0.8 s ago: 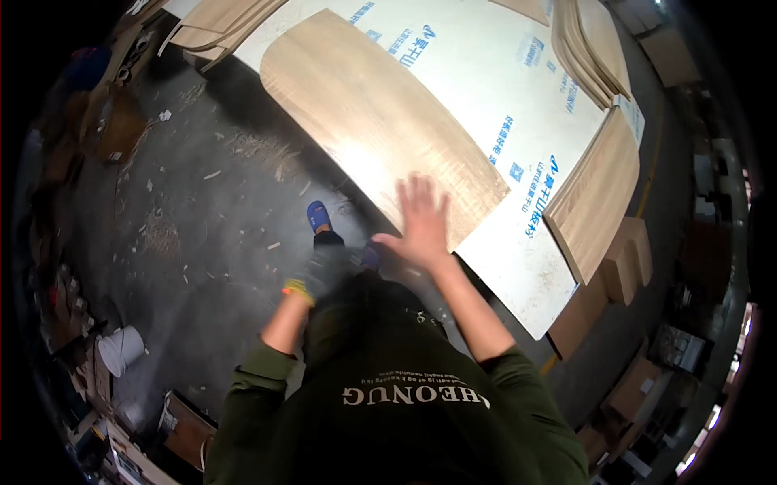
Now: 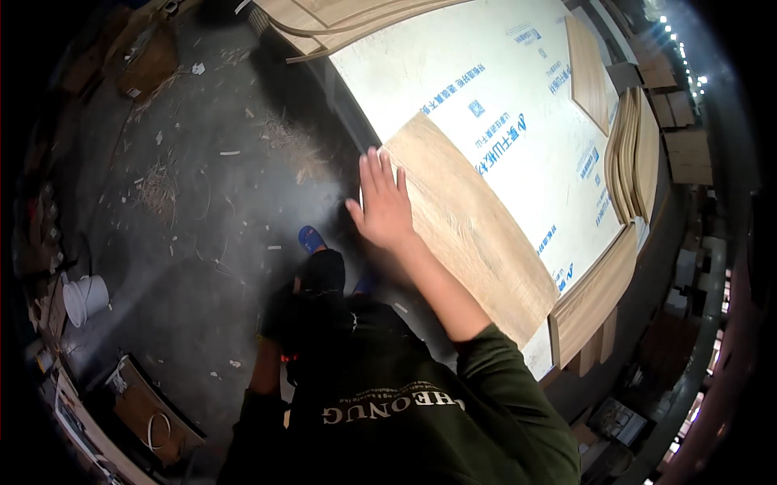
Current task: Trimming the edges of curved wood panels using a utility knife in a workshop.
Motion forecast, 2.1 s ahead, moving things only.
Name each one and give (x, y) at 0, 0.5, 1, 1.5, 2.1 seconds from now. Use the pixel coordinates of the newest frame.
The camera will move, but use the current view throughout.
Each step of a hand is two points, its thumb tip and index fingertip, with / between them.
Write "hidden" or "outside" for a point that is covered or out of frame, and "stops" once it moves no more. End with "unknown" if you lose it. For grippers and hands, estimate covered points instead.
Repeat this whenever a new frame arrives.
wood panel with one rounded corner: (467, 230) (467, 230) (490, 264) (601, 292) (598, 343)
orange utility knife: (289, 336) (280, 287) (336, 240) (494, 311) (468, 283)
left hand: (304, 297)/(303, 280) (287, 250)/(288, 236) (352, 201)/(351, 194) (552, 256)/(539, 234) (512, 287)/(513, 268)
right hand: (354, 202)/(371, 159) (359, 166)/(390, 128) (450, 315)/(482, 287) (484, 324)/(527, 306) (562, 370)/(560, 357)

